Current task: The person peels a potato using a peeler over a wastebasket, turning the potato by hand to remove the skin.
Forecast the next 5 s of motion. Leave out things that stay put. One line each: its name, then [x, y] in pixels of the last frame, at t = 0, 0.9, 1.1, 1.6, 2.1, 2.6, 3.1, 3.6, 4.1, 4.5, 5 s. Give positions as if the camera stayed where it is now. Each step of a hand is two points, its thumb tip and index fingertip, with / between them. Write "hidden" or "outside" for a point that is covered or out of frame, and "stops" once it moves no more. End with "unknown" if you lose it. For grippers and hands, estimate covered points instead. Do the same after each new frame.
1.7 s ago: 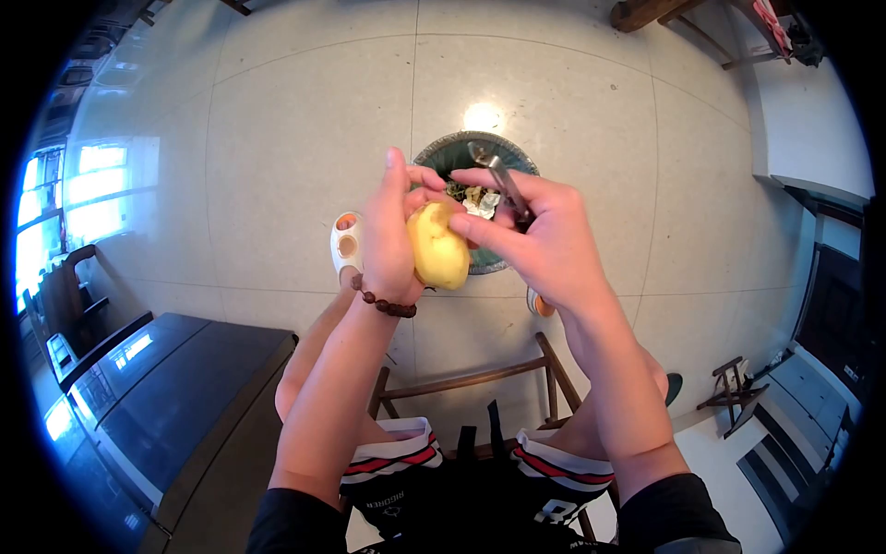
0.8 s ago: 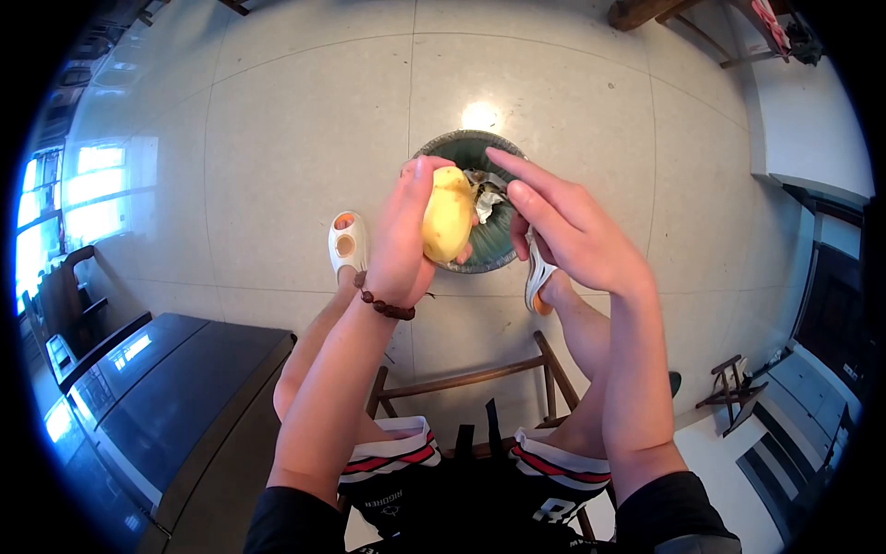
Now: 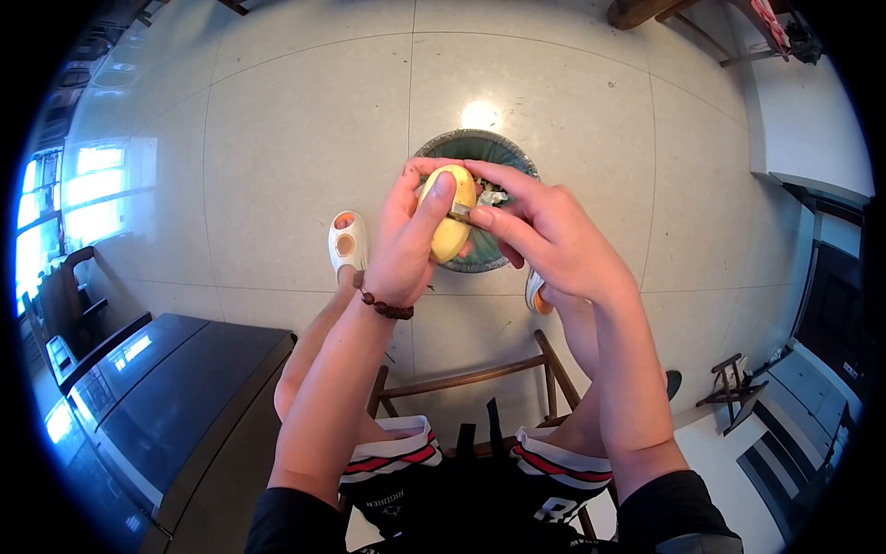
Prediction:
yellow potato: [448, 213] [450, 239] [450, 242] [451, 250] [454, 252] [456, 246] [441, 227] [443, 220] [464, 230] [461, 209] [467, 201]
metal peeler: [479, 217] [482, 219] [481, 218] [492, 216] [498, 219] [508, 213] [515, 203] [575, 161] [546, 138] [525, 141] [574, 101]
small potato peel scrap: hidden hidden hidden hidden hidden hidden [523, 157] [523, 157] [523, 157] [534, 145] [553, 124]
left hand: [426, 169]/[459, 166] [440, 172]/[453, 184] [439, 172]/[456, 189] [449, 167]/[464, 198] [452, 168]/[469, 201] [433, 167]/[475, 200] [411, 153]/[449, 180] [435, 166]/[455, 174] [470, 204]/[473, 201] [465, 189]/[463, 187] [460, 169]/[469, 168]
right hand: [478, 213]/[463, 169] [476, 217]/[473, 200] [479, 217]/[478, 207] [489, 225]/[492, 211] [484, 232]/[516, 221] [491, 231]/[523, 208] [507, 221]/[540, 221] [559, 171]/[563, 163] [536, 152]/[542, 147] [523, 153]/[529, 151] [556, 118]/[562, 113]

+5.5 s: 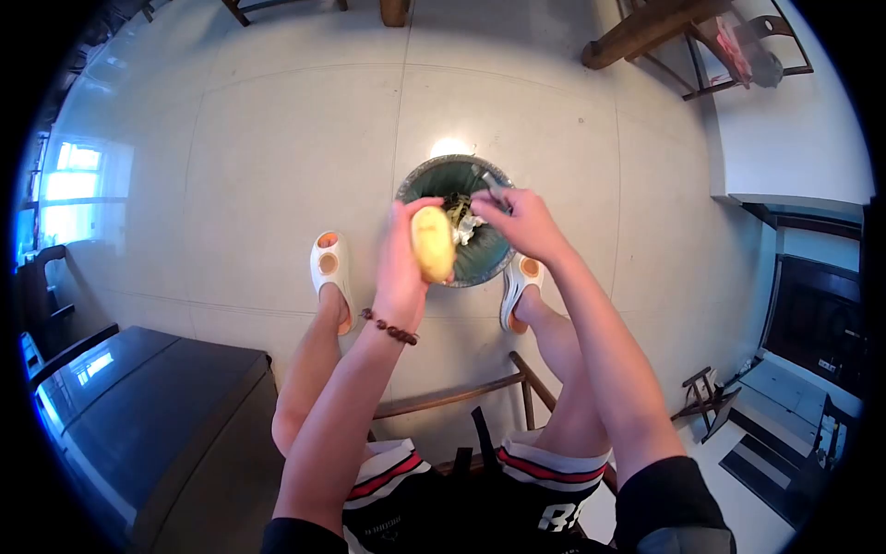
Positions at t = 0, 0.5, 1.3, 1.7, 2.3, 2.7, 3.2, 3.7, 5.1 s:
yellow potato: [432, 244] [482, 235] [520, 228] [512, 231] [512, 229] [509, 229] [505, 233] [509, 235] [479, 222]
metal peeler: [494, 188] [526, 227] [536, 224] [527, 219] [527, 219] [524, 218] [521, 218] [522, 220] [530, 208]
left hand: [390, 203]/[438, 202] [451, 193]/[492, 184] [511, 189]/[533, 189] [503, 189]/[524, 194] [497, 190]/[517, 192] [498, 191]/[518, 192] [492, 188]/[513, 198] [499, 193]/[517, 198] [452, 172]/[487, 184]
right hand: [476, 210]/[477, 204] [520, 204]/[493, 187] [536, 209]/[509, 202] [527, 206]/[504, 211] [527, 210]/[503, 208] [524, 205]/[504, 208] [523, 209]/[507, 188] [524, 212]/[513, 176] [522, 217]/[529, 222]

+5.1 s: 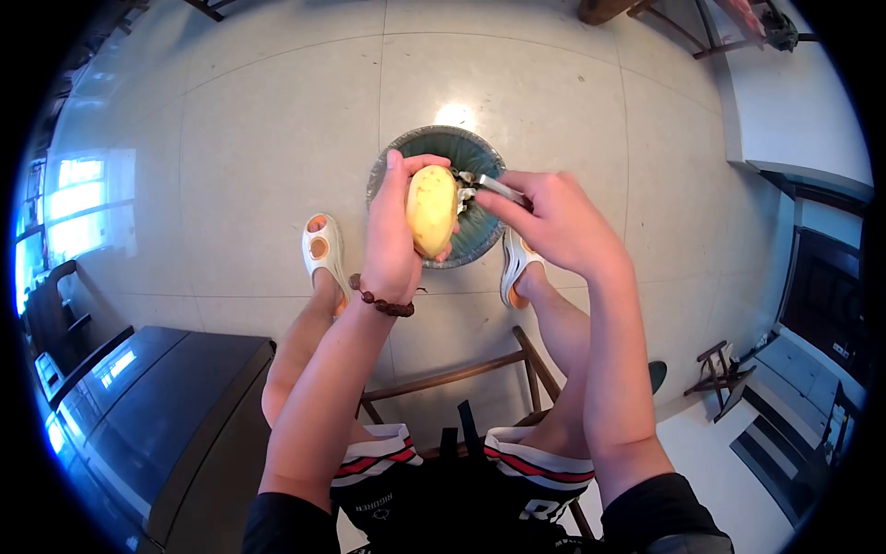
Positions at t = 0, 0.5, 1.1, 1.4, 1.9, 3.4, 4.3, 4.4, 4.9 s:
yellow potato: [432, 211] [423, 207] [439, 208] [444, 211] [446, 213] [445, 208] [448, 222] [447, 224] [445, 234]
metal peeler: [496, 188] [496, 187] [460, 207] [462, 210] [462, 208] [461, 207] [467, 201] stops
left hand: [393, 157]/[441, 164] [402, 182]/[427, 159] [399, 164]/[449, 156] [418, 168]/[458, 159] [417, 170]/[456, 159] [412, 167]/[452, 156] [416, 166]/[458, 169] [415, 166]/[457, 171] [419, 167]/[457, 185]
right hand: [483, 202]/[498, 204] [477, 204]/[472, 179] [459, 197]/[439, 173] [456, 203]/[443, 179] [457, 202]/[441, 176] [458, 200]/[445, 170] [470, 193]/[445, 177] [469, 193]/[444, 179] [475, 199]/[456, 197]

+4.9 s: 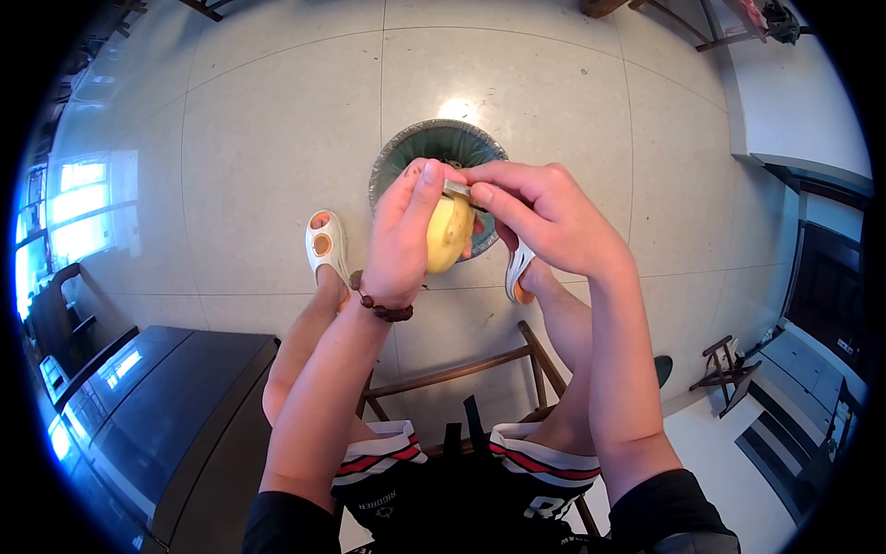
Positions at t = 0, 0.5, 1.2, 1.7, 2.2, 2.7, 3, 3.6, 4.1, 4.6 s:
yellow potato: [447, 229] [447, 232] [444, 242] [426, 243] [418, 238] [417, 239] [417, 238] [432, 240] [437, 234] [430, 220]
metal peeler: [472, 194] [476, 193] [476, 194] [512, 150] [511, 156] [526, 142] [533, 140] [497, 177] [510, 157] [550, 127]
thin potato peel strip: hidden hidden hidden hidden hidden hidden hidden [438, 214] [448, 205] [480, 169]
left hand: [420, 160]/[459, 178] [424, 161]/[449, 172] [404, 157]/[453, 178] [352, 154]/[437, 194] [330, 158]/[441, 189] [326, 159]/[456, 158] [323, 159]/[455, 154] [351, 158]/[459, 161] [385, 161]/[447, 182] [421, 171]/[444, 174]
right hand: [477, 192]/[458, 190] [472, 201]/[455, 181] [463, 205]/[451, 187] [481, 192]/[484, 186] [475, 207]/[476, 194] [486, 181]/[489, 174] [493, 170]/[490, 173] [458, 234]/[445, 191] [463, 221]/[464, 190] [496, 155]/[498, 151]

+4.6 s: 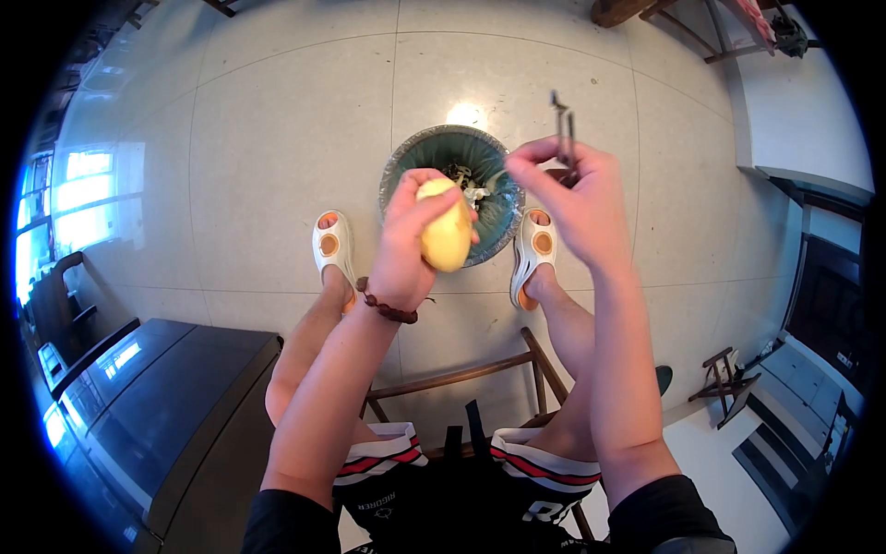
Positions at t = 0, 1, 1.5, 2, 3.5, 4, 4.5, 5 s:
yellow potato: [444, 226] [447, 200] [447, 205] [445, 215] [442, 226] stops
metal peeler: [565, 138] [473, 203] [475, 203] [473, 198] stops
left hand: [438, 177]/[460, 181] [401, 156]/[451, 150] [406, 159]/[454, 154] [402, 155]/[449, 161] [390, 154]/[449, 168] [397, 151]/[444, 170] [398, 149]/[449, 177] [400, 150]/[446, 182]
right hand: [512, 164]/[513, 160] [481, 219]/[463, 157] [487, 217]/[464, 166] [485, 216]/[457, 169] [484, 213]/[457, 175] [484, 211]/[455, 175] [487, 210]/[463, 184] [484, 212]/[465, 187]

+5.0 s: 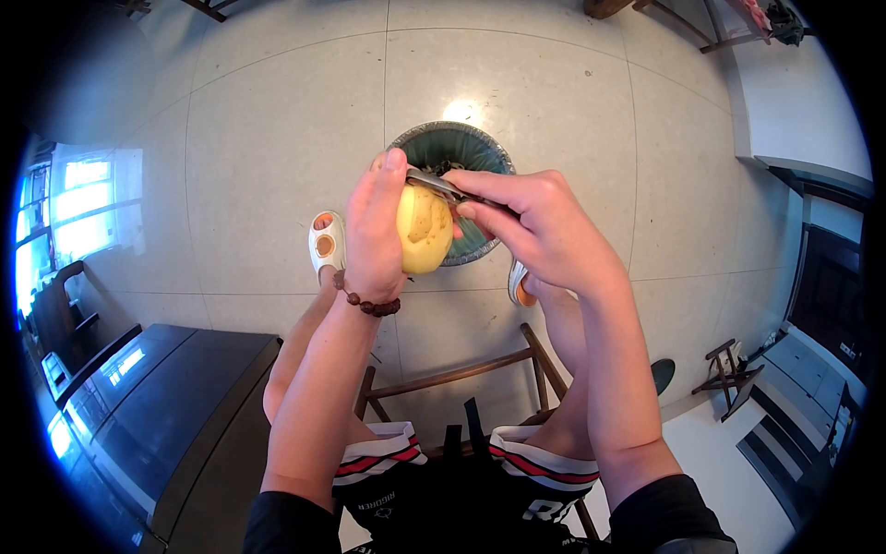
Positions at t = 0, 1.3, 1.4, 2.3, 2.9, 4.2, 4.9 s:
yellow potato: [424, 226] [437, 207] [438, 207] [431, 196] [420, 194] stops
metal peeler: [455, 193] [465, 169] [465, 168] [466, 177] [458, 181] [452, 188] [448, 188]
left hand: [381, 150]/[430, 180] [441, 174]/[449, 153] [437, 176]/[447, 153] [401, 154]/[430, 151] [386, 155]/[414, 151] [383, 158]/[431, 162] [388, 160]/[429, 160]
right hand: [468, 209]/[448, 184] [487, 189]/[471, 168] [488, 184]/[473, 164] [480, 194]/[458, 165] [470, 199]/[449, 167] [468, 211]/[445, 174] [473, 206]/[445, 168]

